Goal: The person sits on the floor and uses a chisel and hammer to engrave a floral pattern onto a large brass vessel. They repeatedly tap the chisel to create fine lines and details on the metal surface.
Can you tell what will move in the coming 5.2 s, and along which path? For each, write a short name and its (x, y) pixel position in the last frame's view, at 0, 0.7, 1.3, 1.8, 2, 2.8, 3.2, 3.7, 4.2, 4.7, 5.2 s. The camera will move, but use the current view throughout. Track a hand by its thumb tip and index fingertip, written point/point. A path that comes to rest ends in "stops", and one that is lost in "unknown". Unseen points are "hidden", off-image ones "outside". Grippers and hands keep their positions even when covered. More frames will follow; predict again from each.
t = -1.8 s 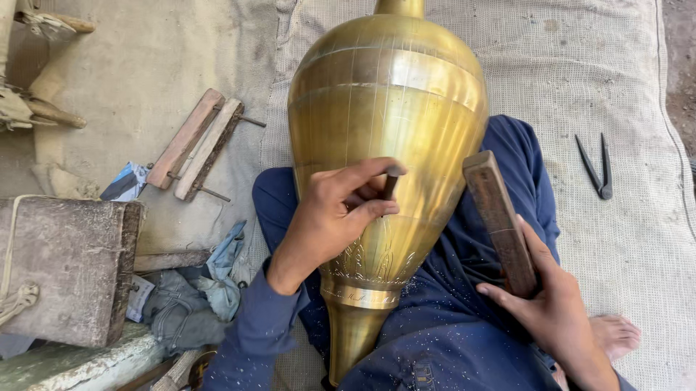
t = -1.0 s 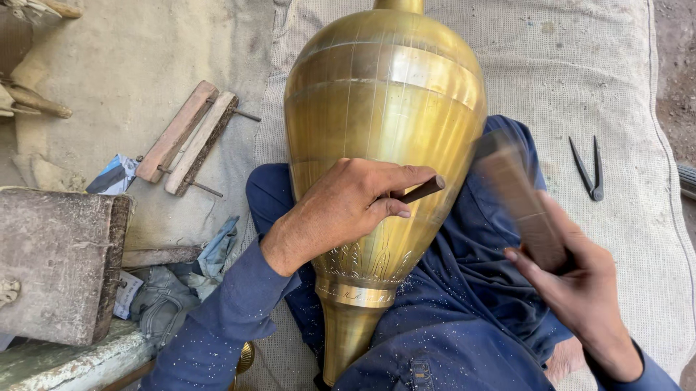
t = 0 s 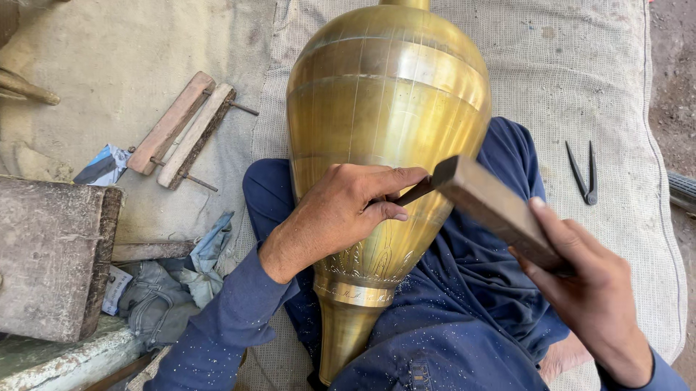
small dark metal chisel: (411, 194) (402, 197) (396, 201) (391, 201) (388, 207) (381, 212) (376, 215) (371, 219) (366, 219) (313, 222) (333, 249)
flat wooden bar mallet: (509, 218) (528, 200) (507, 212) (521, 201) (504, 216) (495, 215) (484, 217) (503, 222) (506, 224) (488, 213) (483, 218)
left hand: (410, 218)/(427, 171) (401, 220)/(418, 173) (396, 221)/(410, 176) (391, 222)/(403, 176) (389, 227)/(401, 181) (382, 231)/(388, 185) (379, 230)/(386, 190) (375, 234)/(380, 192) (374, 241)/(374, 192) (340, 229)/(318, 206) (353, 247)/(323, 229)
right hand: (517, 264)/(531, 207) (526, 263)/(553, 199) (522, 265)/(528, 198) (518, 267)/(543, 189) (519, 266)/(535, 191) (517, 270)/(522, 197) (506, 264)/(513, 193) (523, 279)/(521, 196) (534, 276)/(539, 187) (538, 262)/(518, 189) (521, 250)/(464, 189)

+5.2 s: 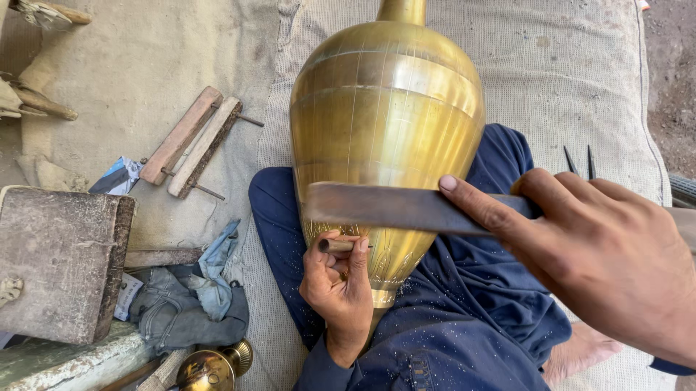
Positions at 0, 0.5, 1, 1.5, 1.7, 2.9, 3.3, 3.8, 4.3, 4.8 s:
small dark metal chisel: (344, 247) (366, 239) (392, 231) (414, 243) (402, 232) (362, 235) (357, 240) (342, 251) (329, 261) hidden
flat wooden bar mallet: (478, 215) (481, 241) (536, 235) (556, 266) (536, 252) (481, 219) (483, 228) (501, 271) (466, 304) (456, 230)
left hand: (362, 245)/(335, 229) (362, 237)/(351, 229) (391, 245)/(408, 213) (395, 248)/(432, 230) (399, 248)/(420, 215) (376, 240)/(360, 211) (369, 239)/(358, 234) (360, 256)/(342, 250) (349, 249)/(326, 249) (363, 243)/(357, 233)
right hand: (514, 244)/(460, 189) (519, 267)/(441, 207) (544, 274)/(565, 205) (521, 292)/(560, 247) (525, 283)/(554, 232) (536, 245)/(477, 191) (531, 246)/(454, 205) (490, 282)/(427, 244) (460, 313)/(376, 299) (513, 252)/(448, 207)

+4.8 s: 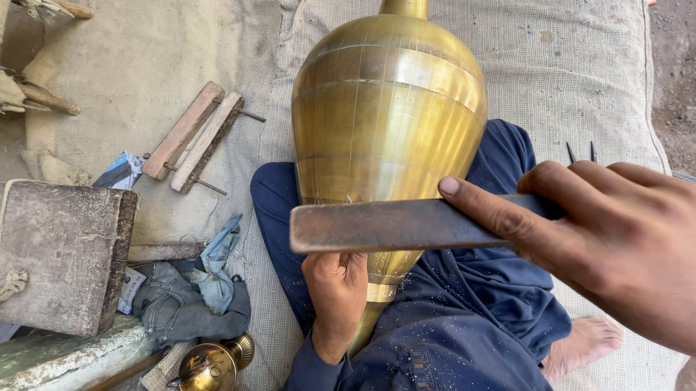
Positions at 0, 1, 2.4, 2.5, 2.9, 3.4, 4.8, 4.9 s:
small dark metal chisel: hidden hidden (359, 223) (357, 222) (357, 224) (397, 221) (412, 231) (409, 234)
flat wooden bar mallet: (462, 223) (488, 229) (473, 204) (449, 201) (465, 208) (481, 240) (520, 264) (518, 264)
left hand: (368, 236)/(362, 226) (376, 235)/(370, 226) (370, 225)/(361, 203) (370, 226)/(360, 207) (373, 230)/(356, 200) (400, 236)/(417, 199) (397, 241)/(432, 219) (397, 245)/(428, 220)
right hand: (520, 245)/(454, 199) (532, 254)/(469, 200) (518, 240)/(467, 182) (502, 253)/(470, 178) (512, 265)/(482, 183) (474, 282)/(502, 218) (508, 308)/(551, 258) (505, 305)/(547, 256)

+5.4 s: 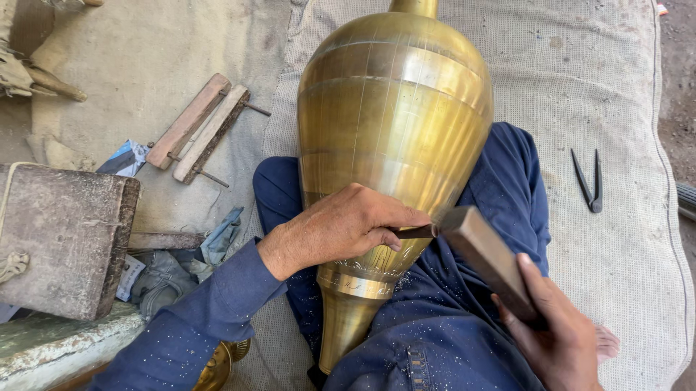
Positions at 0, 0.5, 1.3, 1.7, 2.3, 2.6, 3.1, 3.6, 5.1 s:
small dark metal chisel: (413, 232) (406, 237) (350, 233) (365, 228) (390, 220) (392, 223) (416, 226) (427, 235) (415, 246)
flat wooden bar mallet: (495, 266) (524, 279) (503, 233) (487, 247) (505, 237) (513, 240) (508, 258) (530, 280) (518, 287)
left hand: (398, 243)/(430, 218) (393, 243)/(428, 222) (372, 233)/(347, 219) (369, 235)/(353, 222) (398, 227)/(393, 194) (402, 232)/(399, 195) (411, 240)/(429, 204) (414, 250)/(444, 223) (398, 246)/(438, 245)
right hand: (499, 315)/(521, 265) (501, 314)/(550, 266) (504, 268)/(480, 204) (505, 262)/(431, 222) (540, 283)/(515, 212) (540, 284)/(528, 204) (518, 309)/(545, 245) (510, 324)/(554, 277) (505, 305)/(553, 282)

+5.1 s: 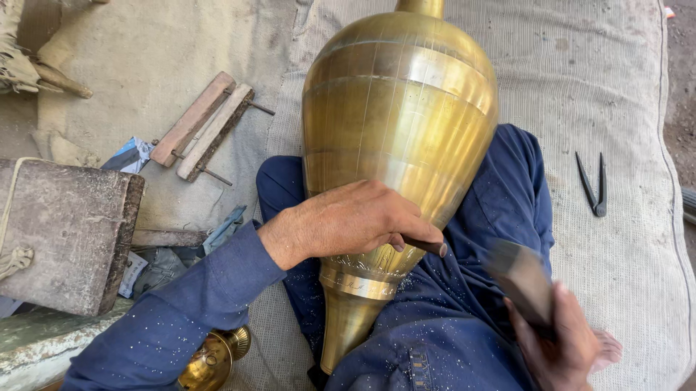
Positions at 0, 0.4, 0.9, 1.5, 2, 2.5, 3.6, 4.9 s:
small dark metal chisel: (425, 244) (419, 233) (397, 216) (378, 212) (357, 220) hidden hidden (420, 241)
flat wooden bar mallet: (527, 289) (523, 263) (529, 227) (500, 207) (471, 214) (453, 221) (465, 227) (537, 282)
left hand: (408, 245)/(450, 244) (401, 236)/(436, 223) (394, 234)/(410, 198) (385, 230)/(386, 187) (372, 226)/(360, 215) (368, 231)/(357, 219) (379, 233)/(364, 213) (401, 247)/(438, 234)
right hand: (514, 307)/(564, 284) (517, 311)/(551, 268) (518, 273)/(561, 211) (522, 262)/(526, 181) (515, 255)/(465, 197) (493, 274)/(450, 199) (515, 272)/(480, 204) (515, 304)/(572, 269)

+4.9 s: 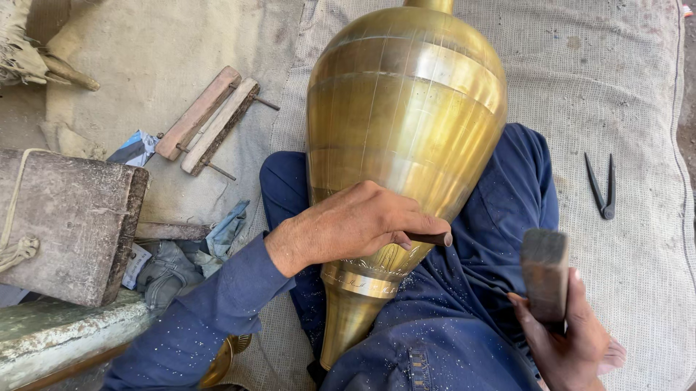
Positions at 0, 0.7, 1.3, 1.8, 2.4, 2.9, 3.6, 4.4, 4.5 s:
small dark metal chisel: (427, 237) (412, 223) (378, 216) (352, 210) (369, 206) (379, 209) (392, 209) (399, 198) (423, 213)
flat wooden bar mallet: (545, 281) (511, 251) (472, 224) (485, 180) (475, 196) (497, 210) (515, 215) (496, 242) (491, 245)
left hand: (408, 243)/(446, 230) (404, 236)/(430, 206) (376, 229)/(362, 211) (372, 214)/(345, 188) (383, 209)/(364, 174) (393, 217)/(380, 175) (401, 227)/(397, 179) (404, 219)/(413, 181) (417, 229)/(444, 198)
right hand: (522, 302)/(581, 269) (530, 301)/(540, 237) (524, 253)/(471, 196) (523, 208)/(469, 162) (519, 231)/(476, 172) (521, 253)/(504, 181) (529, 267)/(545, 180) (502, 281)/(524, 224) (490, 279)/(520, 230)

